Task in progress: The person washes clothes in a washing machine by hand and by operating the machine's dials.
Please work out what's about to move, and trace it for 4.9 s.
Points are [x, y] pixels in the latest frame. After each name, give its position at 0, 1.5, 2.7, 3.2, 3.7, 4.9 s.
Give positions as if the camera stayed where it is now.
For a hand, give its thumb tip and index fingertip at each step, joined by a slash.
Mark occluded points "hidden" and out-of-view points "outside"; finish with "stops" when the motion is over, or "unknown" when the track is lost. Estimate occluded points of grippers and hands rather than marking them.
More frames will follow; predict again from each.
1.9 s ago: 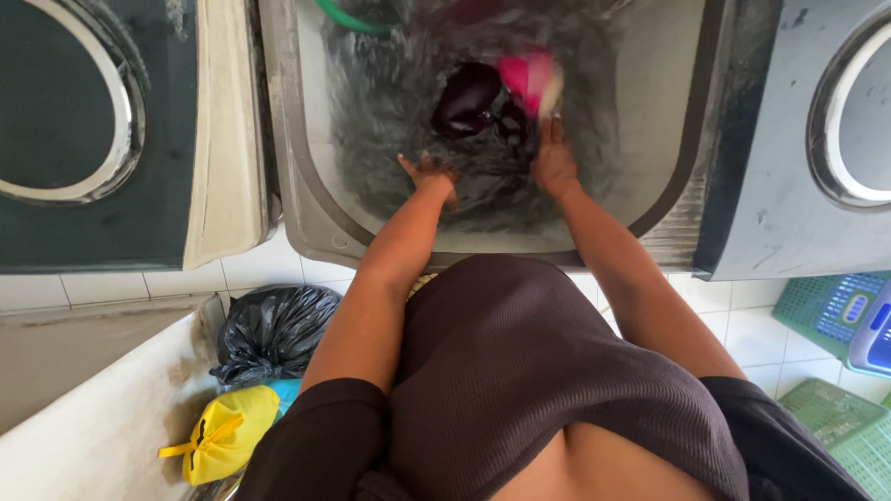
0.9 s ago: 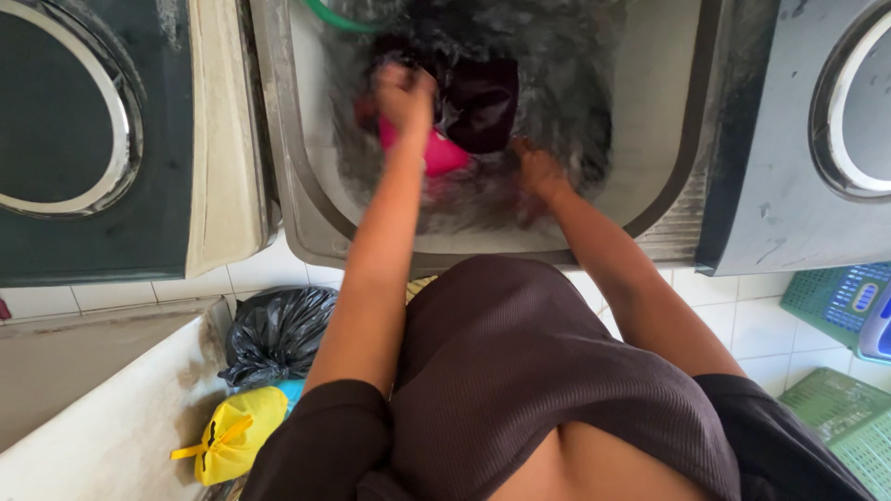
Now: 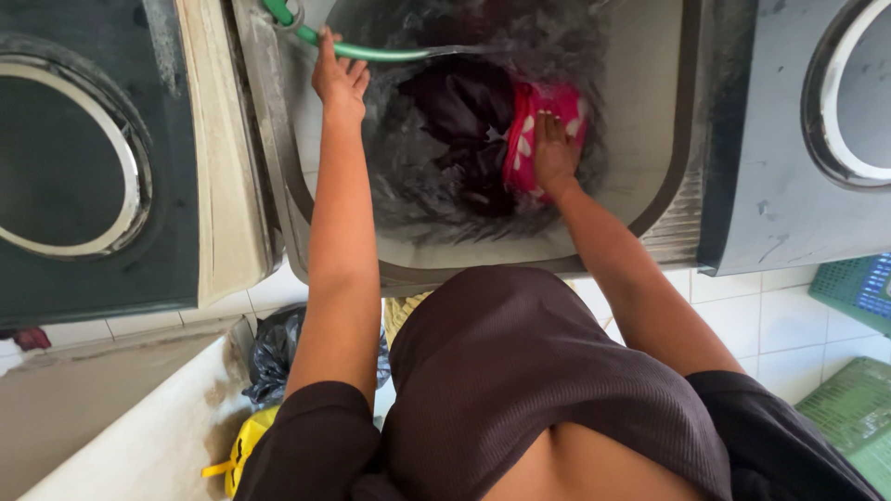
dark purple garment: [466, 111] [466, 111] [466, 111] [466, 111] [433, 98] [491, 81]
pink and red garment: [543, 136] [497, 107] stops
left hand: [325, 38]/[338, 41] outside outside outside [494, 103]/[477, 89] [496, 164]/[495, 117]
right hand: [543, 145]/[542, 113] outside outside outside outside [511, 133]/[503, 122]

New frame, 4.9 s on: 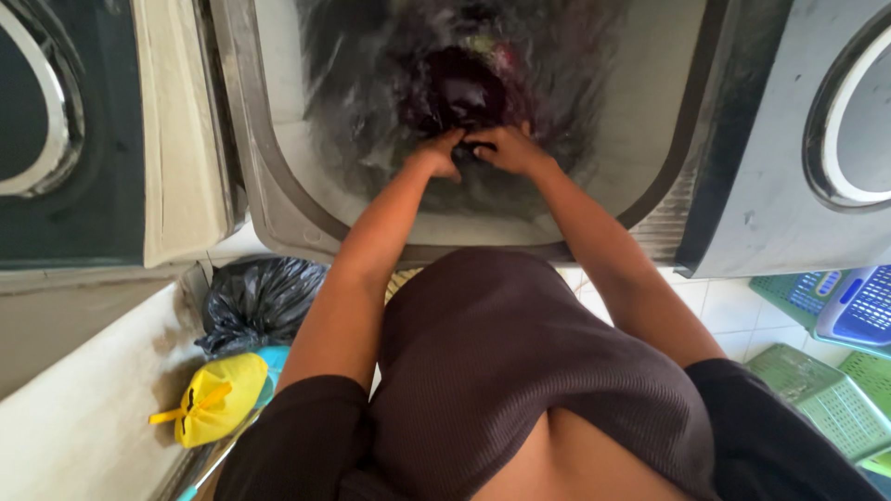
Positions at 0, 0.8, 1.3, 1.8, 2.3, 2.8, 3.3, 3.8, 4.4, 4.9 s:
dark purple garment: [462, 90] [442, 62] [463, 59] [490, 73] [466, 66] [450, 108] [476, 109] hidden hidden [490, 152]
light green cloth: hidden [549, 66] [549, 66] [549, 66] [469, 178] [498, 172] [498, 172] [449, 104] [446, 77] [446, 77]
maroon garment: hidden hidden [393, 29] [393, 29] [388, 75] [366, 142] [519, 31] stops
left hand: [461, 183]/[464, 132] [449, 142]/[439, 96] [453, 161]/[463, 140] [471, 125]/[457, 73] [460, 187]/[470, 138] [450, 162]/[464, 104] [451, 130]/[444, 85] [435, 185]/[459, 133] [449, 208]/[444, 171] [460, 160]/[462, 90]
right hand: [479, 154]/[470, 141] [503, 180]/[493, 166] [514, 124]/[484, 82] [503, 171]/[518, 149] [487, 148]/[523, 92] [492, 151]/[493, 104] [481, 187]/[485, 155] [501, 154]/[510, 107] [503, 157]/[506, 132] [516, 192]/[524, 178]

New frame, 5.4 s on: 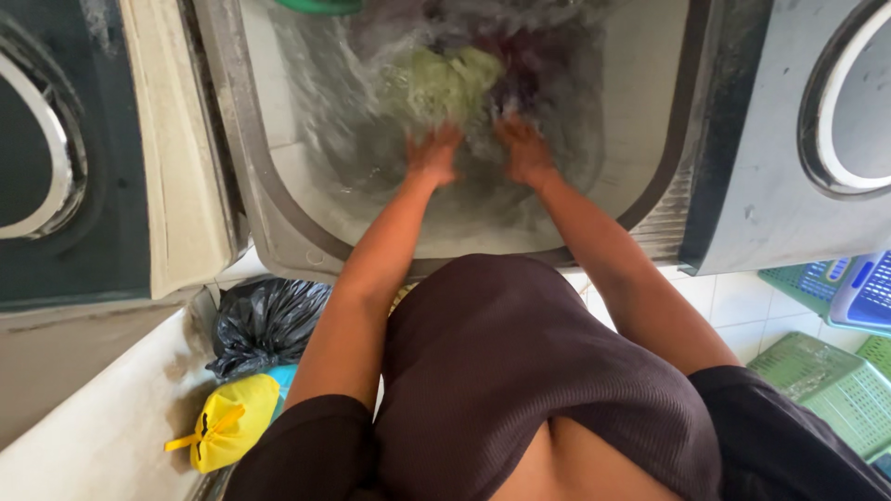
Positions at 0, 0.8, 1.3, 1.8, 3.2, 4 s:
dark purple garment: [465, 124] [415, 73] [475, 134] [494, 111] [479, 88] [413, 110]
light green cloth: [443, 81] [480, 94] [474, 42] [474, 42] [474, 42] hidden
left hand: [459, 175]/[458, 120] [475, 140]/[480, 98] [488, 192]/[486, 154] [456, 196]/[464, 141] [499, 165]/[490, 104] [479, 179]/[481, 117]
right hand: [501, 166]/[501, 121] [510, 182]/[515, 131] [520, 132]/[522, 80] [535, 119]/[523, 79] [496, 138]/[497, 113] [516, 157]/[520, 143]

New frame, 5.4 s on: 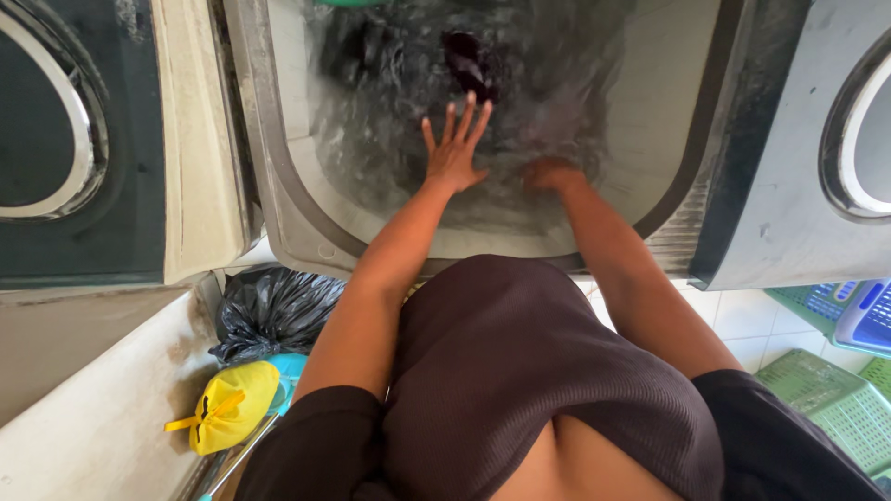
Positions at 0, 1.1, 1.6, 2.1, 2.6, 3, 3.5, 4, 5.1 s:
dark purple garment: [468, 63] [444, 98] [445, 73] [457, 69] [449, 75] [455, 68] [445, 82] [451, 82] [421, 132]
pink and red garment: hidden hidden hidden [543, 88] [524, 81] [536, 72] outside outside [488, 63]
left hand: [485, 177]/[483, 109] [471, 203]/[463, 153] [473, 203]/[465, 180] [462, 147]/[420, 108] [453, 182]/[424, 122] [471, 137]/[431, 102] [469, 206]/[447, 150] [475, 147]/[469, 97] [455, 202]/[459, 160]
right hand: [524, 183]/[528, 172] [538, 122]/[541, 75] [512, 161]/[513, 145] [520, 177]/[532, 151] [518, 137]/[521, 114] [531, 177]/[534, 148] [526, 130]/[541, 78] [506, 184]/[510, 166] [516, 164]/[516, 127]

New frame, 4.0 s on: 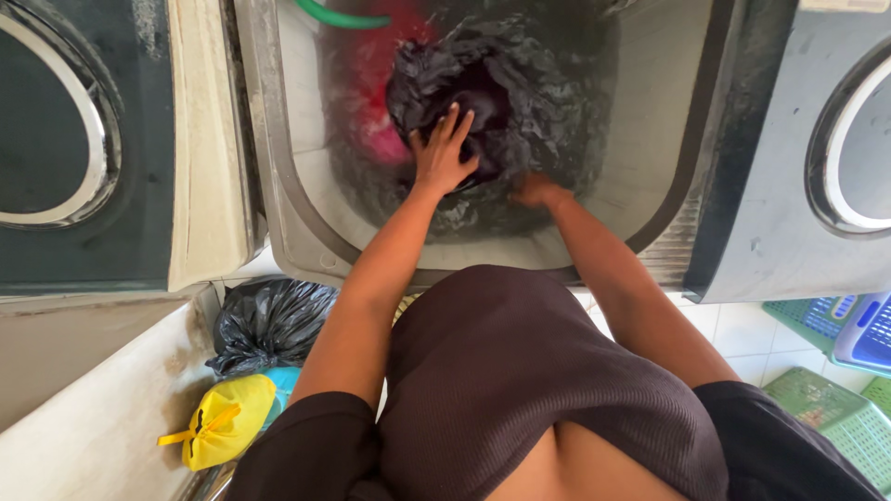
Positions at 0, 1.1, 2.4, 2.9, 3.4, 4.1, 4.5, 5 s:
dark purple garment: [452, 100] [423, 148] hidden [556, 105] [556, 105] [556, 105] [402, 115] [410, 80]
pink and red garment: [383, 111] [488, 81] [453, 129] [498, 85] [445, 84] [469, 116] [498, 113] [509, 114]
left hand: [476, 161]/[470, 114] [458, 215]/[461, 174] [455, 213]/[449, 191] [458, 171]/[446, 124] [482, 165]/[481, 124] [495, 156]/[483, 117] [462, 203]/[459, 149] [497, 167]/[494, 131]
right hand: [507, 197]/[511, 180] [517, 178]/[517, 142] [518, 153]/[526, 102] [534, 182]/[540, 147] [523, 192]/[521, 168] [532, 192]/[535, 156] [534, 160]/[559, 121] [534, 170]/[539, 127]

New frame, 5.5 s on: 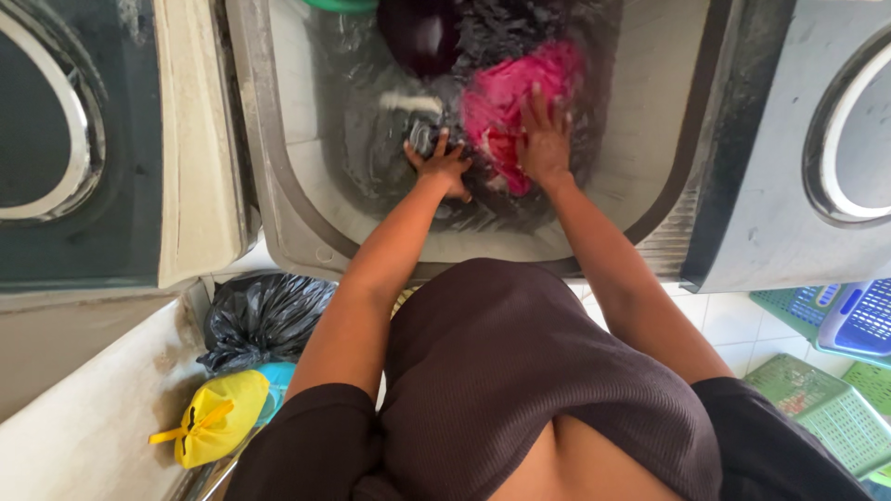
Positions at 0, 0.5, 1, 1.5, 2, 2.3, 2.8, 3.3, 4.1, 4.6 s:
dark purple garment: [420, 33] [420, 33] [542, 127] [458, 140] [474, 54] [474, 54] [457, 117] [449, 67] [511, 84] [507, 106]
pink and red garment: [518, 109] [481, 122] [442, 102] [464, 80] stops
maroon garment: hidden hidden hidden hidden hidden hidden hidden hidden [465, 145] [392, 110]
left hand: [473, 202]/[474, 157] [474, 208]/[459, 156] [480, 177]/[452, 112] [469, 208]/[460, 147] [494, 202]/[497, 153] [484, 187]/[494, 120] [465, 181]/[432, 120] [461, 205]/[454, 159] [463, 200]/[450, 161] [479, 157]/[468, 92]
right hand: [521, 146]/[527, 104] [509, 150]/[507, 141] [518, 174]/[516, 148] [511, 142]/[519, 99] [513, 164]/[510, 124] [517, 189]/[523, 177] [517, 171]/[518, 149] [507, 146]/[503, 110] [520, 125]/[529, 109] [509, 135]/[501, 138]

